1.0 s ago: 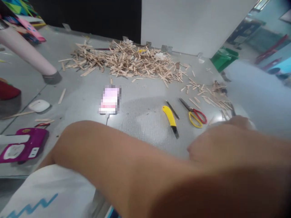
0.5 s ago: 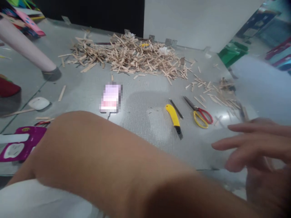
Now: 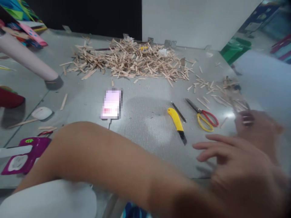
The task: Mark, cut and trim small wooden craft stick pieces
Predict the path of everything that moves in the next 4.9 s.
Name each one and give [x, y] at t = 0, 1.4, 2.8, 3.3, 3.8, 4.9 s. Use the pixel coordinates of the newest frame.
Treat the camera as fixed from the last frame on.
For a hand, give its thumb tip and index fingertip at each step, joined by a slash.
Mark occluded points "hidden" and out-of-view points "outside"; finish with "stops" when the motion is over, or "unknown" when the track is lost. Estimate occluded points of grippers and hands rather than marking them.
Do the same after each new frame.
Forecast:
yellow utility knife: [178, 124] [178, 124] [191, 106] [186, 108] [182, 108] [182, 108]
black pen: [179, 111] [179, 111] [196, 106] [196, 109] [196, 115] [179, 127]
left hand: [247, 169]/[245, 158] [144, 134]/[154, 130] [147, 143]/[157, 137] [148, 143]/[157, 137] [151, 143]/[158, 137] [157, 143]/[159, 137]
right hand: [242, 119]/[232, 118] [188, 110]/[177, 106] [192, 110]/[191, 108] [191, 110]/[186, 109] [178, 112]/[176, 116] [159, 127]/[168, 133]

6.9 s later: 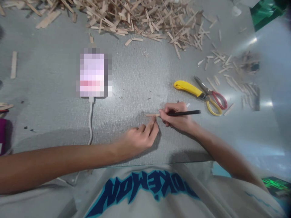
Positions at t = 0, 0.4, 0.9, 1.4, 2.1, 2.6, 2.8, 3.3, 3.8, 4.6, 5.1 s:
black pen: [183, 113] [197, 105] [183, 112] [183, 113] [183, 113] [183, 113] [183, 113] [185, 113] [184, 112] [184, 112] [182, 109]
right hand: [157, 112]/[169, 120] [168, 99]/[178, 112] [156, 111]/[168, 118] [157, 111]/[167, 119] [159, 110]/[169, 119] [159, 110]/[170, 119] [160, 109]/[171, 118] [159, 109]/[170, 118] [158, 109]/[170, 116] [159, 109]/[172, 118] [155, 108]/[167, 117]

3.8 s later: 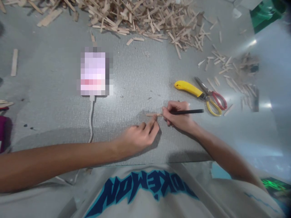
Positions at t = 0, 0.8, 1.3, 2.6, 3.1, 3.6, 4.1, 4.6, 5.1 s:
black pen: [185, 112] [184, 112] [182, 110] [183, 110] [186, 113] [179, 111] stops

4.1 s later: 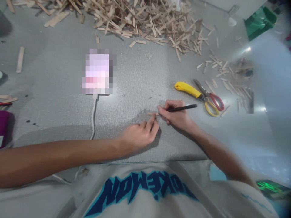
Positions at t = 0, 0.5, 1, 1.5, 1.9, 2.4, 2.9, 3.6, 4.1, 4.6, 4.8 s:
black pen: [180, 108] [180, 108] [181, 109] [181, 107] [181, 109] [181, 112] [181, 110] [180, 110] [179, 109] [138, 88] [138, 88]
left hand: [149, 125]/[154, 121] [150, 126]/[153, 121] [149, 126]/[153, 121] [149, 126]/[153, 121] [149, 126]/[154, 121] [149, 126]/[154, 121] [149, 126]/[154, 121] [149, 126]/[154, 121] [152, 124]/[154, 119] [150, 128]/[161, 124] [143, 126]/[159, 119]
right hand: [156, 106]/[167, 115] [159, 106]/[170, 115] [158, 107]/[171, 115] [157, 106]/[169, 114] [161, 107]/[171, 115] [158, 107]/[169, 116] [157, 106]/[167, 116] [157, 108]/[168, 117] [165, 100]/[167, 102] [185, 72]/[180, 70] [194, 91]/[193, 88]

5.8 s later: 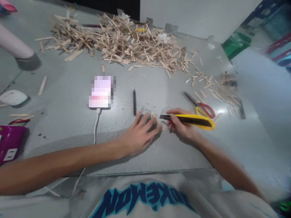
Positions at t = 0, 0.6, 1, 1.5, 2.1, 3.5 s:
yellow utility knife: [190, 120] [185, 128] [184, 128] [183, 131] [185, 130] [189, 127]
left hand: [152, 136]/[162, 128] [153, 139]/[162, 128] [153, 139]/[162, 128] [153, 140]/[164, 129] [153, 141]/[161, 131] [147, 138]/[156, 136]
right hand: [168, 115]/[167, 115] [163, 121]/[161, 122] [162, 121]/[161, 121] [163, 122]/[160, 123] [163, 122]/[162, 124] [168, 115]/[167, 115]

